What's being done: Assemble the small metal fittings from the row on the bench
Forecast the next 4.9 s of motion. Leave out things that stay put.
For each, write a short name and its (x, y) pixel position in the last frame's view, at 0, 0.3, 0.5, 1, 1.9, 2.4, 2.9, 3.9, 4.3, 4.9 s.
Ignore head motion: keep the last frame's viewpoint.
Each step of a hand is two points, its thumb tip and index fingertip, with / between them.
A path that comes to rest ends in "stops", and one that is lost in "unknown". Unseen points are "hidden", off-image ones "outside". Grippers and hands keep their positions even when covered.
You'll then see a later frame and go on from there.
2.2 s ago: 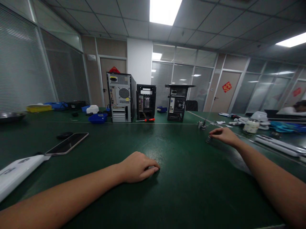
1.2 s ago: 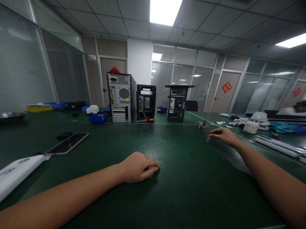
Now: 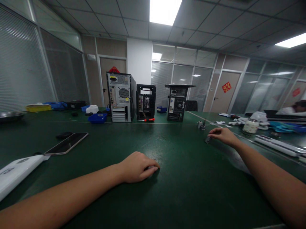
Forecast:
right hand: (209, 136)/(210, 135) (209, 136)/(208, 135) (209, 136)/(208, 135) (208, 136)/(208, 135) (208, 137)/(208, 137) (207, 136)/(207, 137) (206, 136)/(209, 139) (206, 142)/(205, 138) stops

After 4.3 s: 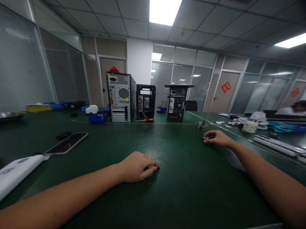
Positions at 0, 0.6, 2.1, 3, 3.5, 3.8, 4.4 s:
small cylindrical metal fitting: (206, 138) (205, 138) (161, 162) (159, 164) (160, 165) (162, 164) hidden
left hand: (155, 169)/(160, 169) (156, 169)/(160, 169) (160, 162)/(157, 163) (159, 168)/(158, 168) (161, 168)/(160, 168) (161, 167)/(161, 167) (152, 168)/(153, 169)
right hand: (205, 142)/(203, 137) (204, 141)/(202, 137) (167, 166)/(161, 161) (166, 165)/(158, 161) (166, 168)/(161, 165) (167, 163)/(165, 161) (196, 133)/(195, 133)

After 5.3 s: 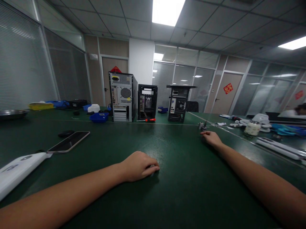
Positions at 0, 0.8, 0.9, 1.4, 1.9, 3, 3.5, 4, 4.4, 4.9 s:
small cylindrical metal fitting: hidden (206, 139) (206, 139) (206, 139) (206, 139) (208, 140) (207, 139) (205, 139) (192, 146) (165, 162)
right hand: (204, 136)/(201, 135) (207, 133)/(205, 132) (207, 134)/(206, 133) (208, 136)/(206, 135) (207, 136)/(206, 135) (205, 137)/(208, 139) (207, 137)/(205, 137) (205, 137)/(202, 138) (195, 135)/(193, 136) (168, 163)/(167, 160)

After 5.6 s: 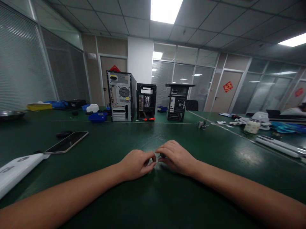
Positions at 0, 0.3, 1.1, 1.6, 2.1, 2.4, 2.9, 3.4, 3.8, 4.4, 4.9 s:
small cylindrical metal fitting: (157, 158) (159, 160) hidden hidden hidden hidden (208, 139) stops
left hand: (155, 165)/(154, 164) (156, 167)/(155, 167) (157, 168)/(156, 171) (151, 170)/(151, 172) (154, 173)/(154, 174) stops
right hand: (160, 160)/(156, 154) (160, 166)/(157, 156) (171, 144)/(172, 144) unknown

